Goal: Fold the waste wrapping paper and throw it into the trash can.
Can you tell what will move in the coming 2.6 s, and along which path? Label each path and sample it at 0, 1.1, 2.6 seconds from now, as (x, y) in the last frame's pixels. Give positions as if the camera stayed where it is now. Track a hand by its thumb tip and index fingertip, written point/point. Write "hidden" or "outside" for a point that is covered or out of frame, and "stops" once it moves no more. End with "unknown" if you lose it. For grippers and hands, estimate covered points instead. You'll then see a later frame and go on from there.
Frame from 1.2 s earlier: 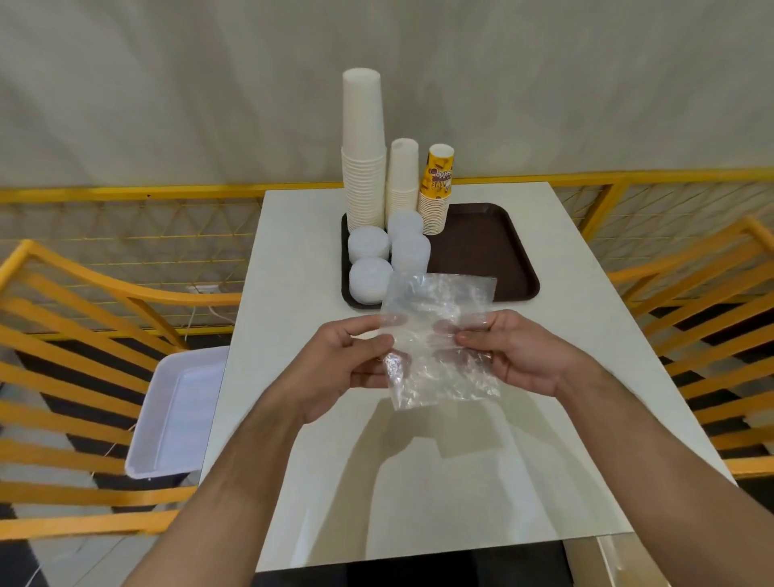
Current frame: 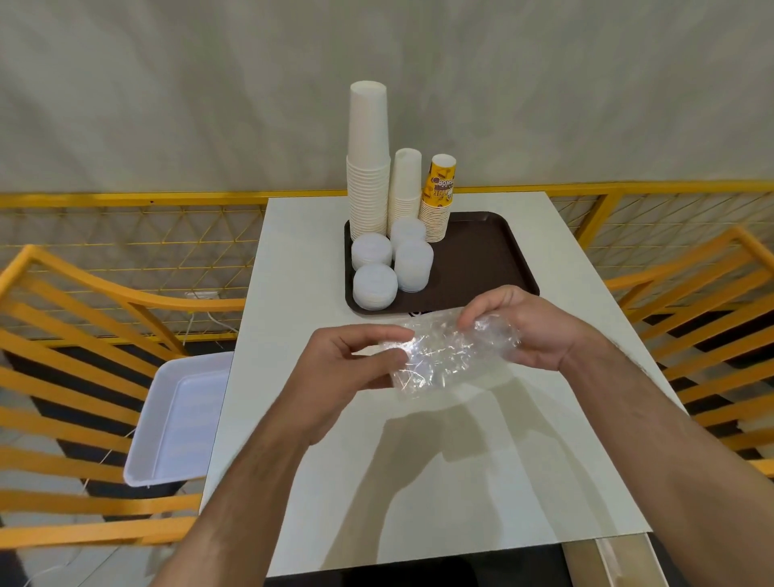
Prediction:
clear plastic wrapper: (445, 347) (440, 328) outside
left hand: (405, 355)/(414, 338) (397, 342)/(414, 303) outside
right hand: (469, 335)/(465, 338) (464, 350)/(461, 345) outside

